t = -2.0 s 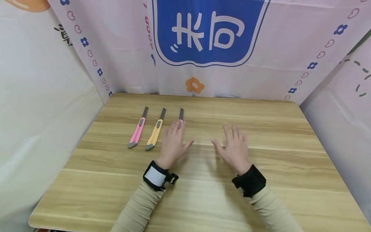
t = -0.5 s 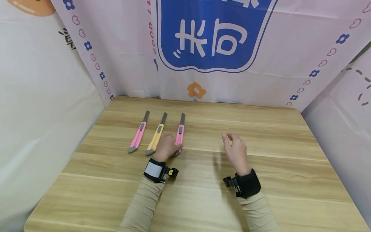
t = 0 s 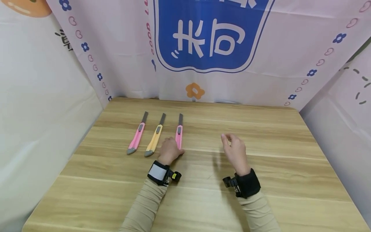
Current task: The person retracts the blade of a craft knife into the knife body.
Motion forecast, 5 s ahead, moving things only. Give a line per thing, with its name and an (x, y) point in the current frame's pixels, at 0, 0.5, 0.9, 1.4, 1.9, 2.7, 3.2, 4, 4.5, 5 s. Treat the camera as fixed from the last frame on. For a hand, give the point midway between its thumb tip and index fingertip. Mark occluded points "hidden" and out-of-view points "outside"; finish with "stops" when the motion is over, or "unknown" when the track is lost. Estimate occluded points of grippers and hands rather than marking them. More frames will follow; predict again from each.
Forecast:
pink craft knife: (179, 135) (179, 136) (181, 133) (193, 130) (207, 133) (216, 135) (217, 135) (225, 142) (227, 144) (225, 146)
left hand: (174, 148) (174, 150) (175, 148) (187, 145) (199, 149) (208, 150) (211, 158) (212, 165) stops
right hand: (218, 135) (218, 135) (218, 135) (212, 136) (204, 138) (212, 137) (213, 137) (216, 131) (220, 133) (219, 133)

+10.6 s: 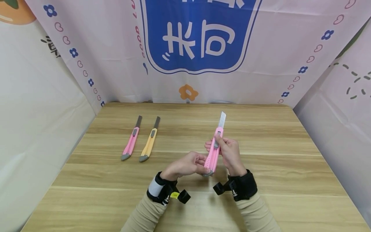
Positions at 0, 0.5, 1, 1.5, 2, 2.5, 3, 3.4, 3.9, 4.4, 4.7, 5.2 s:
pink craft knife: (215, 149) (215, 148) (217, 145) (217, 145) (217, 146) (216, 146) (216, 146) (217, 146) stops

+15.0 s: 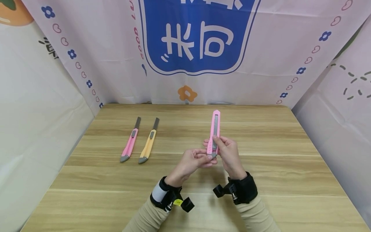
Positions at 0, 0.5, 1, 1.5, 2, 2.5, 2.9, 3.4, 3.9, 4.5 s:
pink craft knife: (214, 135) (214, 135) (215, 135) (214, 135) (214, 135) (214, 135) (214, 134) (213, 134) (207, 137) (204, 136)
left hand: (207, 155) (207, 156) (208, 156) (207, 155) (207, 155) (207, 155) (206, 154) (203, 149) (201, 148) (198, 148)
right hand: (206, 135) (206, 136) (206, 137) (206, 137) (206, 137) (207, 137) (206, 137) (204, 138) (198, 141) (201, 138)

